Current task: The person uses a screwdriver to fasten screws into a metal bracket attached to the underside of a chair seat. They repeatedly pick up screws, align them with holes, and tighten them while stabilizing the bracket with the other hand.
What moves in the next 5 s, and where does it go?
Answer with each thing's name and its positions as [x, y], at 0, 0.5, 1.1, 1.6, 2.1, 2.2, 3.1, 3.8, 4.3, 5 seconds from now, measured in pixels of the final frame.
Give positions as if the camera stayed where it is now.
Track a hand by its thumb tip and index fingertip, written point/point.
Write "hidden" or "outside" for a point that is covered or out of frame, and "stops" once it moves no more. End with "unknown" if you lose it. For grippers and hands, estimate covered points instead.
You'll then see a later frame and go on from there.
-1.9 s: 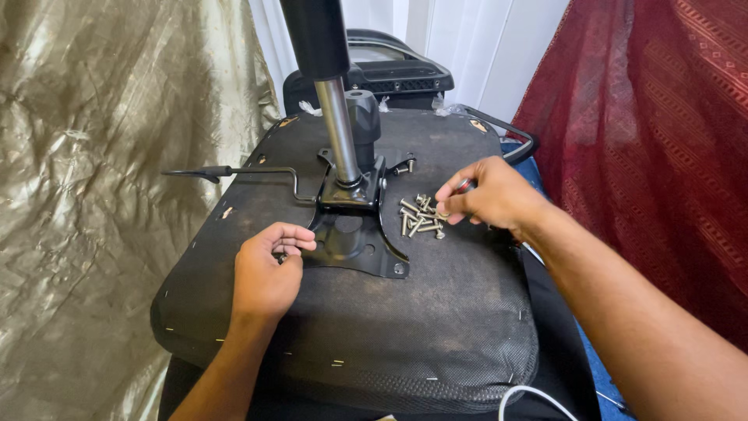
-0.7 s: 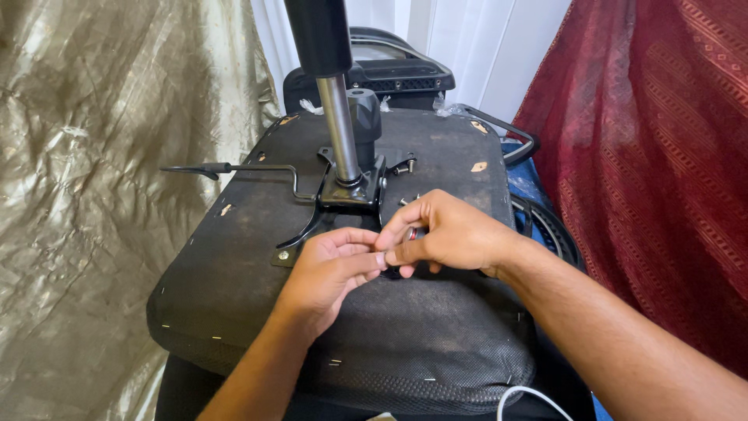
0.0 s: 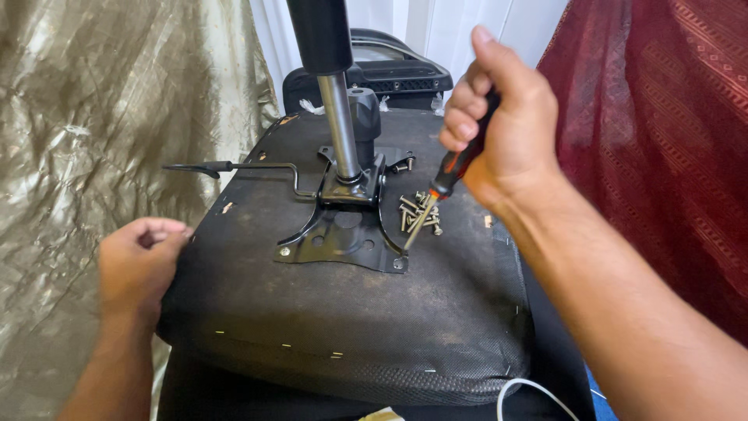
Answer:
black and red screwdriver: [450, 171] [420, 197] [409, 214] [408, 206] [408, 215] [411, 217] [476, 164] [466, 171] [447, 191] [418, 201]
silver screw: [185, 236] [181, 245] [179, 246] [183, 248] [178, 246] [194, 238] [390, 250] [398, 256] [380, 237] [301, 226]
left hand: [184, 233]/[182, 226] [174, 252]/[170, 235] [169, 249]/[165, 232] [173, 250]/[169, 235] [179, 247]/[179, 241] [202, 237]/[202, 229] [383, 250]/[391, 240] [393, 253]/[402, 244] [376, 237]/[383, 224] [294, 228]/[298, 216]
right hand: [487, 32]/[488, 86] [426, 81]/[441, 131] [395, 128]/[414, 164] [390, 106]/[408, 146] [383, 124]/[397, 167] [387, 133]/[405, 173] [527, 37]/[525, 85] [497, 56]/[503, 96] [460, 93]/[472, 125] [427, 91]/[426, 144]

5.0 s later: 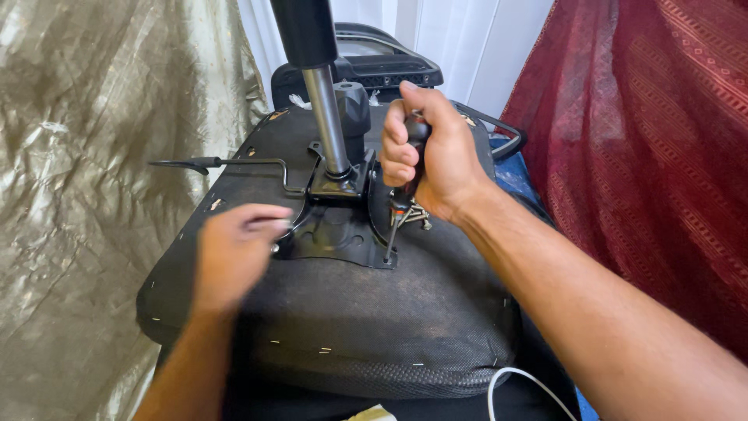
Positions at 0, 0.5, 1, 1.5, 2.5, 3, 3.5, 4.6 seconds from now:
black and red screwdriver: [402, 195] [382, 220] [402, 206] [445, 171] [430, 183] [423, 189] [425, 187] [411, 181]
silver screw: [288, 223] [177, 224] [192, 230] [382, 253] stops
left hand: [281, 226]/[285, 213] [162, 234]/[166, 220] [181, 235]/[182, 218] [377, 247]/[381, 237] [385, 249]/[390, 238] [381, 258]/[385, 244] [380, 258]/[384, 244] [409, 261]/[396, 244]
right hand: [408, 84]/[409, 137] [356, 139]/[369, 193] [408, 107]/[410, 154] [486, 51]/[474, 105] [452, 65]/[449, 119] [452, 75]/[447, 126] [456, 78]/[448, 126] [434, 145]/[423, 105]

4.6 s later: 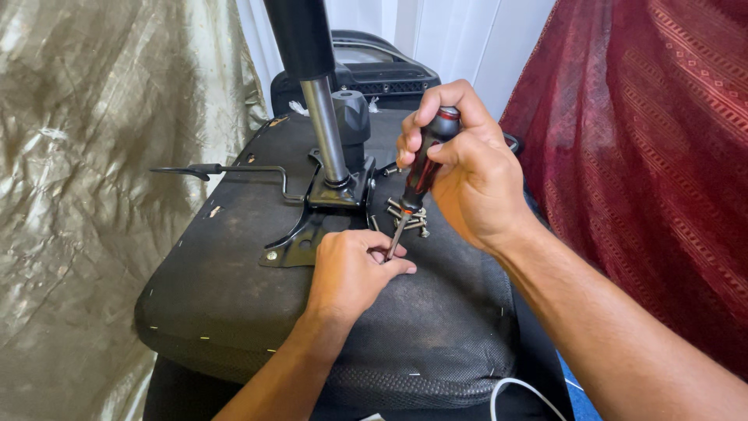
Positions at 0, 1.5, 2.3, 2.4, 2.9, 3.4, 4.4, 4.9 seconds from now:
black and red screwdriver: [415, 191] [400, 206] [410, 199] [412, 196] [408, 207] [415, 204] [409, 198] [408, 197]
left hand: [410, 268]/[398, 251] [407, 261]/[402, 236] [403, 253]/[395, 228] stops
right hand: [438, 155]/[428, 115] [396, 176]/[370, 118] [407, 162]/[392, 120] [413, 161]/[392, 102] [401, 171]/[399, 125] [402, 176]/[408, 125] [418, 178]/[405, 113] [425, 178]/[409, 109]

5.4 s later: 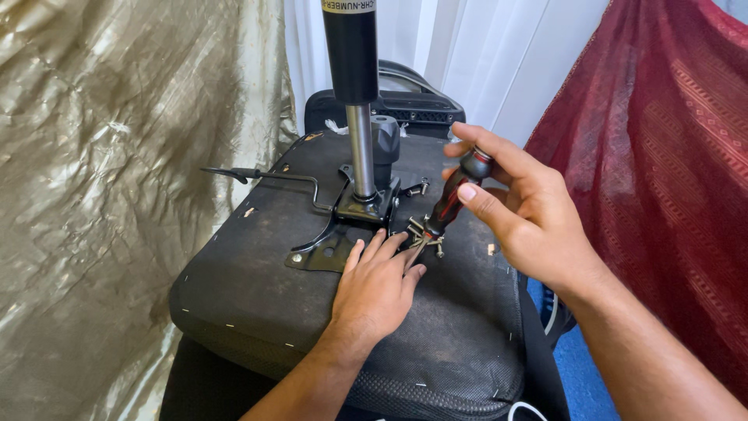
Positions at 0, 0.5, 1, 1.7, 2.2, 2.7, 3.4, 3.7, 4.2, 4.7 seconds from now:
right hand: [461, 191]/[457, 131] [436, 194]/[447, 153] [441, 194]/[448, 154] [453, 191]/[457, 147] [444, 203]/[450, 146] [447, 205]/[441, 141] [437, 199]/[440, 147] [453, 193]/[446, 126] [438, 196]/[444, 142] [430, 208]/[442, 145]

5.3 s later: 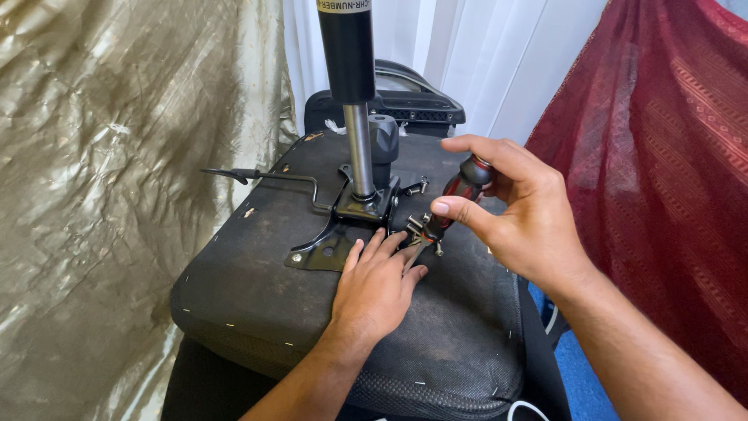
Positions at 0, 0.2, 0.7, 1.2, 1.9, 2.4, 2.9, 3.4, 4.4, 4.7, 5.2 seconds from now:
left hand: [422, 268]/[417, 246] [422, 268]/[416, 245] [423, 270]/[416, 245] [426, 274]/[418, 244] [425, 286]/[415, 263] [403, 283]/[399, 268] [401, 287]/[398, 272] [405, 285]/[400, 267] stops
right hand: [438, 206]/[444, 147] [449, 203]/[446, 134] [443, 200]/[447, 140] [440, 202]/[446, 144] [445, 194]/[441, 135] [437, 216]/[429, 157] [448, 202]/[443, 141] [451, 197]/[452, 142] [451, 200]/[450, 146] [452, 201]/[451, 148] [444, 179]/[449, 122]

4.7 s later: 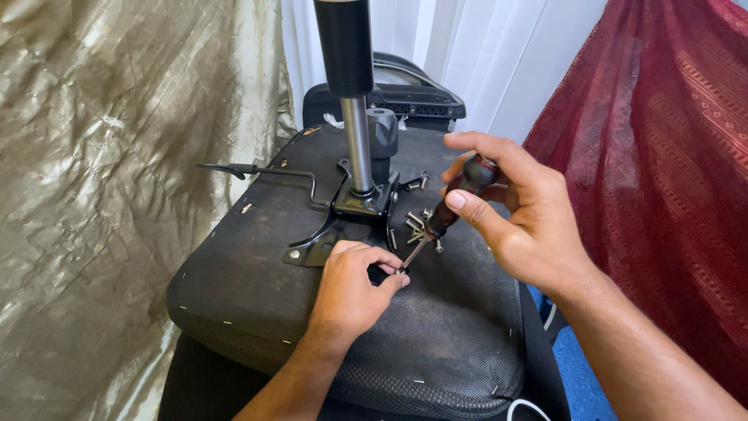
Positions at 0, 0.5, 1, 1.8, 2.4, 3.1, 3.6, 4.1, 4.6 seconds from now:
right hand: [452, 197]/[451, 143] [444, 175]/[450, 117] [449, 175]/[444, 123] [447, 179]/[440, 122] [455, 174]/[445, 118] [433, 182]/[434, 128] [441, 176]/[443, 124] [452, 172]/[453, 119] [456, 180]/[452, 121]

